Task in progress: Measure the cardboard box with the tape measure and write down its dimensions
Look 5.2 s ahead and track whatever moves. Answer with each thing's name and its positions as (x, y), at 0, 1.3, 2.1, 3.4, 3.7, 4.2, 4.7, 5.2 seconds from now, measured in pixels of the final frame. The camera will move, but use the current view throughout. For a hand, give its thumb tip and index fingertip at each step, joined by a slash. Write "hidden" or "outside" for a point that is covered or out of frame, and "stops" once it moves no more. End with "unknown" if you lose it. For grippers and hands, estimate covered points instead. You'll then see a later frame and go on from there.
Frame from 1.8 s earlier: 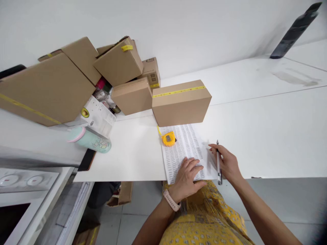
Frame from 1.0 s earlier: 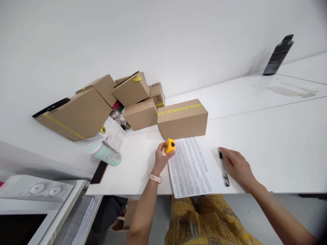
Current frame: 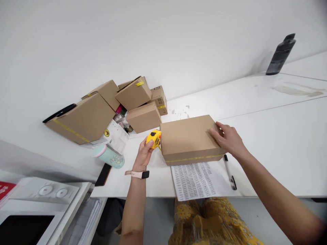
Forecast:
yellow tape measure: (154, 139) (150, 143) (147, 146) (180, 188) (213, 184) (222, 183) (219, 183) (162, 176)
left hand: (153, 140)/(156, 133) (147, 138)/(151, 140) (144, 141)/(149, 141) (184, 199)/(185, 172) (214, 181)/(213, 176) (223, 176)/(221, 172) (221, 176)/(217, 173) (165, 174)/(160, 167)

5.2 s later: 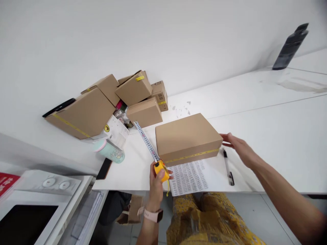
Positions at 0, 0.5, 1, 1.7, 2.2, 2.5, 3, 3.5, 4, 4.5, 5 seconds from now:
cardboard box with yellow tape stripe: (189, 140) (187, 134) (183, 133) (183, 133) (183, 133) (183, 133) (183, 133) (183, 133) (183, 133) (184, 131) (177, 132)
yellow tape measure: (161, 171) (151, 155) (196, 166) (208, 176) (209, 176) (208, 176) (197, 179) (175, 170) (175, 168) (172, 169) (172, 169)
black and clear pen: (228, 167) (228, 167) (228, 167) (228, 167) (228, 167) (228, 167) (228, 167) (225, 167) (225, 159) (229, 147) (210, 127)
left hand: (164, 169)/(159, 162) (154, 153)/(154, 145) (199, 159)/(199, 158) (211, 169)/(208, 166) (212, 170)/(209, 167) (212, 170)/(208, 166) (213, 194)/(185, 155) (175, 175)/(175, 157) (176, 176)/(177, 158) (165, 152)/(159, 145) (160, 139)/(150, 132)
right hand: (227, 131)/(217, 137) (208, 123)/(209, 117) (187, 108)/(182, 109) (182, 112)/(182, 115) (183, 112)/(182, 115) (182, 112)/(183, 115) (198, 148)/(196, 147) (220, 160)/(224, 157) (229, 158)/(224, 151) (225, 135)/(218, 134) (201, 117)/(197, 120)

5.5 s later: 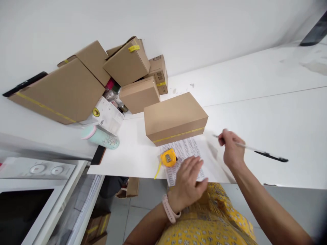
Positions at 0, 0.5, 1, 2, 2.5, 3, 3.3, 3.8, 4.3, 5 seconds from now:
black and clear pen: (250, 148) (224, 162) (221, 161) (220, 160) (218, 159) (218, 159) (218, 160) (218, 159) (216, 159) (214, 158)
left hand: (202, 176)/(198, 156) (201, 177)/(203, 165) stops
right hand: (221, 128)/(217, 134) (200, 156)/(203, 158) (201, 156)/(207, 162) stops

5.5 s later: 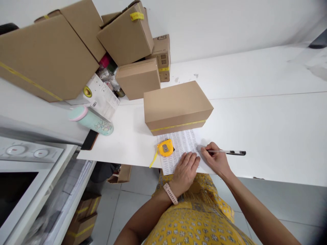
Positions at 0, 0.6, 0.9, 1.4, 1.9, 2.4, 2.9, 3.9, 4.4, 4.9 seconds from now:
yellow tape measure: (166, 148) (166, 148) (166, 148) (166, 148) (167, 146) (179, 157) (138, 119) (129, 109) (130, 110) (131, 118)
black and clear pen: (223, 151) (223, 151) (223, 152) (215, 159) (196, 151) stops
left hand: (195, 169)/(199, 158) (195, 169)/(199, 158) (196, 169)/(199, 158) (196, 170)/(196, 160) (173, 152)/(165, 140) (187, 168)/(176, 142) (138, 120)/(136, 112) (128, 103)/(131, 106) (128, 105)/(131, 108) (131, 120)/(133, 113)
right hand: (200, 147)/(206, 153) (200, 147)/(207, 153) (201, 147)/(207, 153) (210, 146)/(205, 142) (215, 145)/(207, 138) (198, 144)/(187, 153) (221, 87)/(223, 95) (196, 93)/(206, 99) (196, 93)/(207, 97) (202, 83)/(210, 88)

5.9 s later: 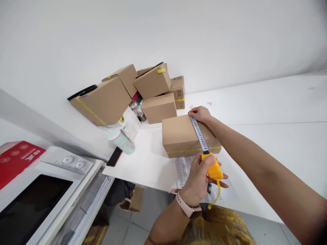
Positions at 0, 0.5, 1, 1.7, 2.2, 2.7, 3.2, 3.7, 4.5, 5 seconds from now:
yellow tape measure: (212, 167) (212, 168) (167, 163) (191, 170) (219, 175) (220, 173) (222, 176) (221, 180) (177, 166) (160, 155)
left hand: (215, 157)/(213, 158) (214, 157)/(213, 160) (169, 162)/(165, 154) (189, 162)/(192, 157) (222, 165)/(218, 164) (220, 161)/(220, 162) (223, 164)/(222, 165) (228, 174)/(221, 168) (187, 176)/(170, 155) (161, 153)/(157, 141)
right hand: (189, 114)/(189, 115) (189, 113)/(188, 114) (226, 131)/(222, 135) (212, 112)/(209, 107) (191, 110)/(191, 113) (189, 112)/(193, 113) (190, 112)/(193, 114) (190, 105)/(196, 108) (229, 163)/(225, 162) (216, 140)/(215, 132)

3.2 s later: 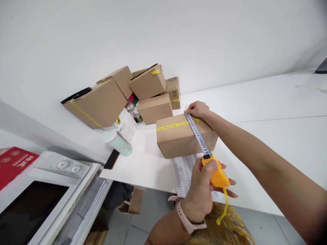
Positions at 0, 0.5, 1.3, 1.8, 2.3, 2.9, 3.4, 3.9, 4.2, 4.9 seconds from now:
cardboard box with yellow tape stripe: (186, 135) (186, 135) (186, 135) (186, 132) (183, 121) (184, 126) stops
yellow tape measure: (216, 172) (215, 176) (173, 165) (157, 155) (157, 133) (165, 121) (170, 121) stops
black and clear pen: (209, 173) (209, 173) (209, 173) (209, 173) (209, 173) (209, 173) (222, 175) (236, 177) (237, 173) (239, 175)
left hand: (215, 160)/(216, 162) (220, 170)/(214, 165) (183, 174)/(167, 154) (158, 153)/(154, 141) (157, 126)/(156, 127) (172, 124)/(161, 113) (189, 145)/(188, 137) (218, 203)/(211, 175) (215, 201)/(213, 181) (214, 200)/(212, 182)
right hand: (185, 112)/(188, 114) (185, 105)/(191, 108) (223, 160)/(220, 159) (210, 138)/(209, 130) (203, 117)/(203, 114) (206, 152)/(214, 157) (222, 168)/(214, 164) (222, 166)/(215, 166) (213, 170)/(217, 172) (213, 172)/(221, 178)

